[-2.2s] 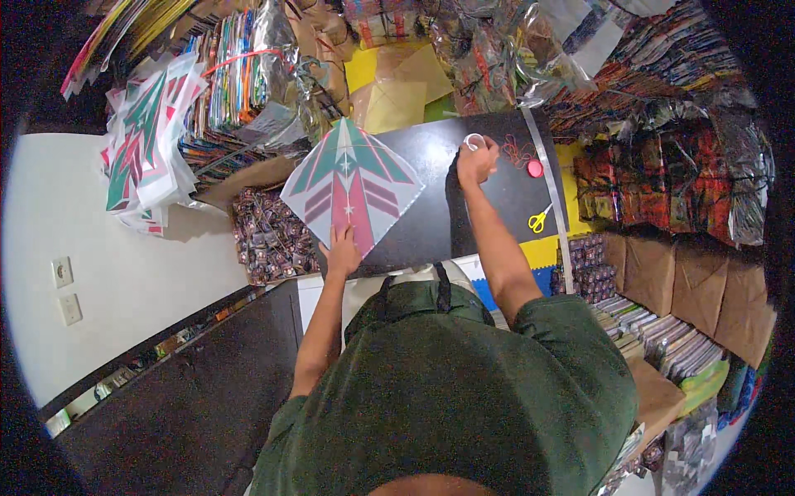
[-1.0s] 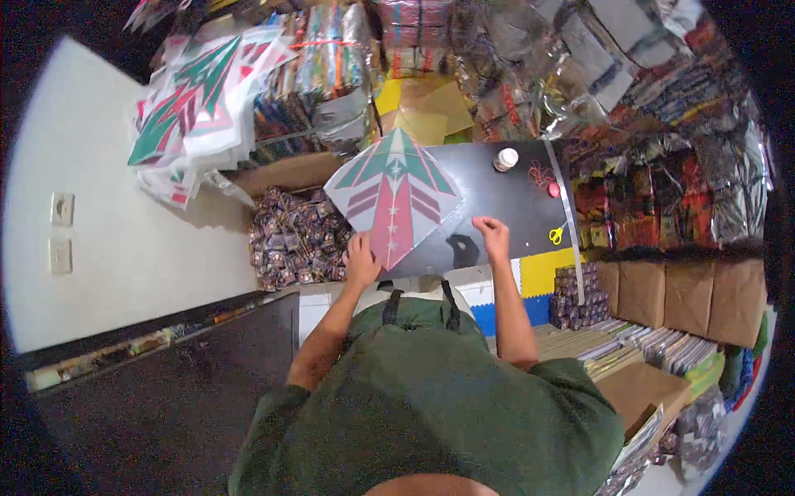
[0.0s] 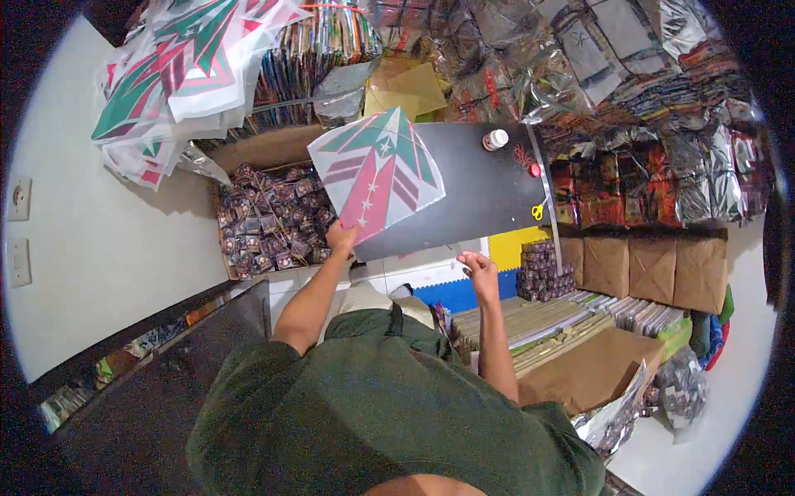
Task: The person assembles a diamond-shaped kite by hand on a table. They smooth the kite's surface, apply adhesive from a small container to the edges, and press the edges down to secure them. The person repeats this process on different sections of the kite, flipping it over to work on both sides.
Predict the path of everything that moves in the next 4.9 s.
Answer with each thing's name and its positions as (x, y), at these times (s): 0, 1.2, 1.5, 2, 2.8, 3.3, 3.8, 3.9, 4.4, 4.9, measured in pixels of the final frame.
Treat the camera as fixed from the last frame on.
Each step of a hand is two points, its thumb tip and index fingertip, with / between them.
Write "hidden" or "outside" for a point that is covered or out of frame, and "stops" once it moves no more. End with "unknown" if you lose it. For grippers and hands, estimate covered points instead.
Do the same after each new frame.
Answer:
red, green and white diamond kite: (378, 169) (406, 163) (413, 164) (414, 164) (399, 167) (393, 171) (398, 170) (398, 169) (406, 163) (429, 139)
left hand: (362, 224)/(349, 224) (397, 212)/(395, 210) (403, 211)/(399, 208) (408, 213)/(405, 211) (381, 215)/(380, 215) (371, 218)/(370, 217) (376, 216)/(375, 217) (377, 215)/(376, 215) (388, 207)/(382, 205) (408, 197)/(404, 191)
right hand: (467, 253)/(462, 257) (512, 204)/(509, 216) (504, 204)/(497, 204) (504, 189)/(500, 199) (494, 211)/(490, 211) (491, 233)/(486, 231) (496, 245)/(495, 245) (498, 243)/(497, 244) (510, 226)/(504, 229) (509, 199)/(507, 199)

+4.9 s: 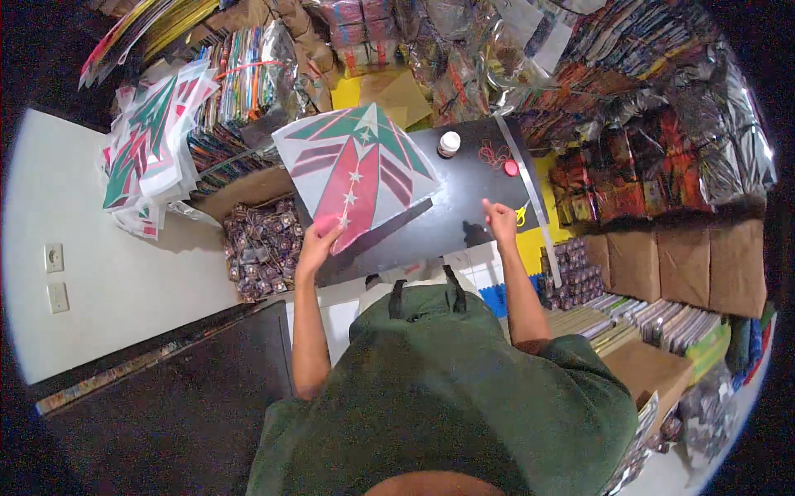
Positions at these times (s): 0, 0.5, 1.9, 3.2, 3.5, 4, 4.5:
red, green and white diamond kite: (358, 164) (371, 161) (355, 151) (371, 156) (369, 160) (377, 179) (379, 177)
left hand: (341, 226)/(342, 219) (350, 237)/(349, 235) (313, 230)/(316, 221) (330, 216)/(322, 210) (329, 217)/(319, 211) (329, 233)/(316, 223) (329, 220)/(323, 208)
right hand: (481, 207)/(481, 207) (453, 177)/(446, 175) (440, 195)/(442, 185) (437, 191)/(440, 177) (436, 191)/(438, 177) (437, 197)/(437, 187) (437, 186)/(438, 178)

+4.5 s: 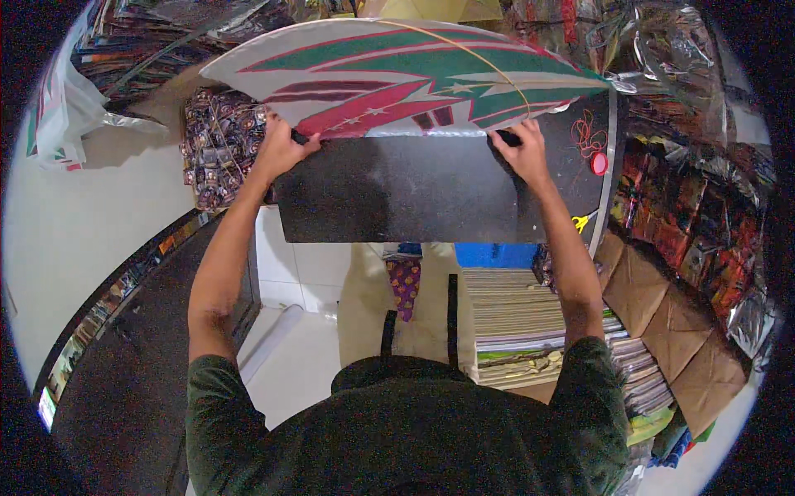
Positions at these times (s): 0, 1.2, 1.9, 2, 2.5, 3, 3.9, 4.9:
red, green and white diamond kite: (410, 92) (408, 219) (404, 208) (402, 207) stops
left hand: (315, 138)/(310, 119) (302, 156)/(318, 138) (304, 161)/(317, 140) (309, 162)/(317, 140) (350, 165)/(322, 137) (355, 160)/(323, 133) (395, 130)/(322, 113) (330, 122)/(265, 125)
right hand: (493, 135)/(499, 125) (494, 145)/(480, 130) (490, 153)/(479, 130) (481, 155)/(476, 129) (437, 143)/(466, 119) (428, 133)/(464, 113) (468, 123)/(505, 125) (478, 124)/(518, 127)

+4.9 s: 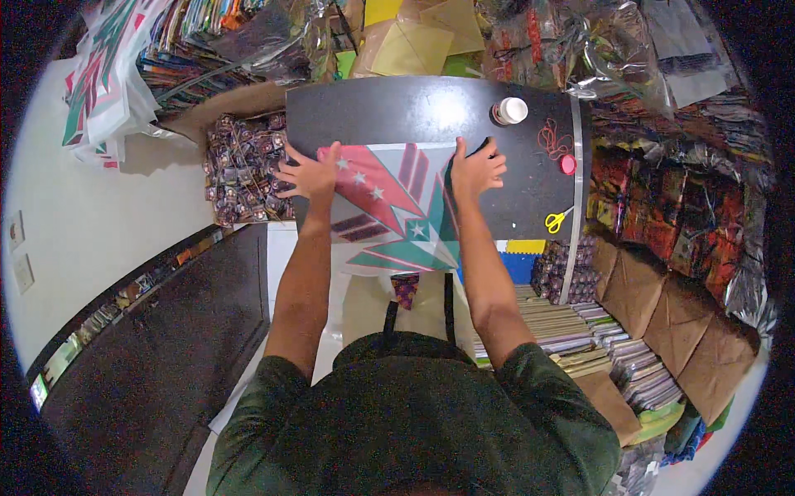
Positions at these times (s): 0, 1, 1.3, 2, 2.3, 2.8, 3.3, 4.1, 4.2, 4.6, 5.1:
red, green and white diamond kite: (396, 211) (398, 210) (398, 210) (398, 211) (398, 209) (396, 211) (397, 211) (403, 178) (412, 173) (414, 157) (394, 147)
left hand: (338, 145)/(283, 147) (370, 179)/(366, 149) (364, 170)/(350, 143) (373, 180)/(363, 150) (347, 171)/(331, 145) (373, 175)/(363, 146) (327, 210)/(300, 192) (300, 181)/(295, 171) (303, 172)/(289, 154) (307, 163)/(306, 142) (292, 159)/(291, 151)
right hand: (460, 141)/(493, 141) (373, 176)/(379, 150) (399, 165)/(411, 140) (384, 173)/(390, 149) (426, 160)/(439, 139) (411, 165)/(422, 143) (474, 214)/(501, 210) (494, 217)/(489, 218) (513, 205)/(505, 205) (552, 126)/(535, 124) (545, 80)/(531, 74)

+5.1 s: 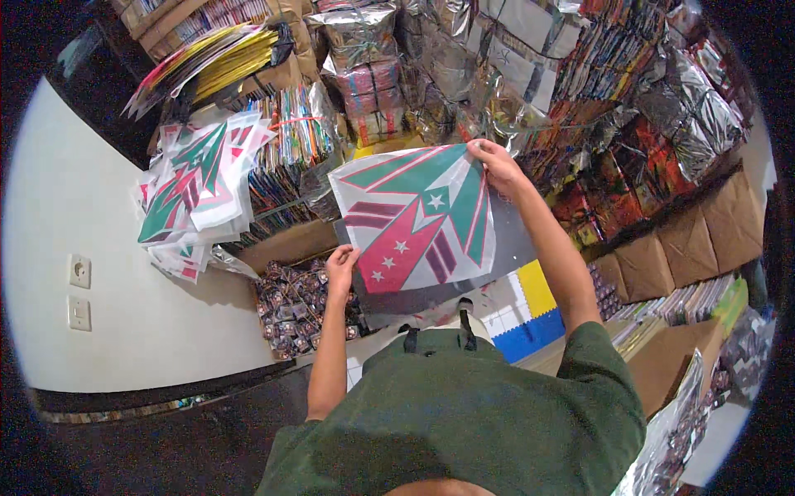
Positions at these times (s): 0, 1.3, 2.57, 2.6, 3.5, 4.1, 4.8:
red, green and white diamond kite: (419, 221) (415, 234) (398, 249) (399, 249) (397, 253) (394, 251) (395, 239)
left hand: (357, 249)/(355, 246) (391, 282)/(391, 279) (402, 296)/(396, 295) (409, 298)/(401, 295) (433, 307)/(429, 306) (426, 315)/(413, 292) (397, 317)/(395, 295)
right hand: (468, 144)/(464, 147) (401, 313)/(398, 281) (485, 202)/(482, 190) (482, 202)/(480, 189) (468, 200)/(470, 192) (481, 198)/(475, 206) (445, 283)/(447, 283)

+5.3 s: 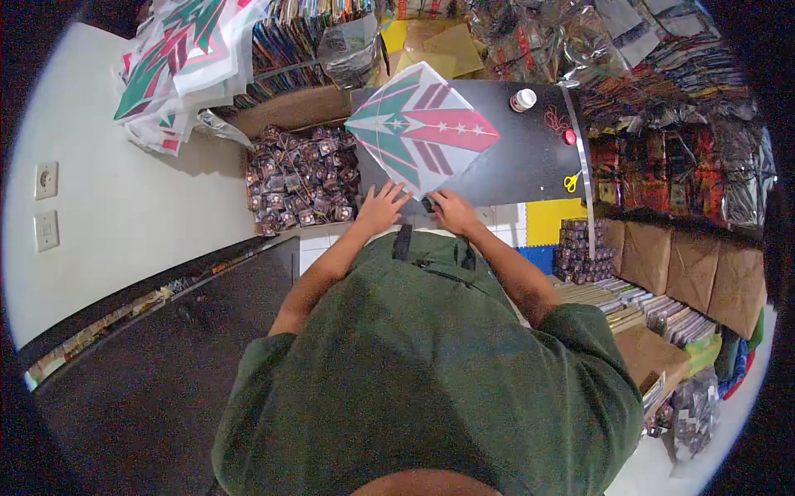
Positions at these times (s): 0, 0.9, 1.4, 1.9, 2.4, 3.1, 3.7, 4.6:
right hand: (435, 208)/(430, 195) (426, 216)/(414, 200) (430, 214)/(419, 197) (430, 213)/(419, 199) (433, 216)/(424, 195) (434, 214)/(430, 187) (435, 216)/(430, 187) (473, 179)/(481, 162)

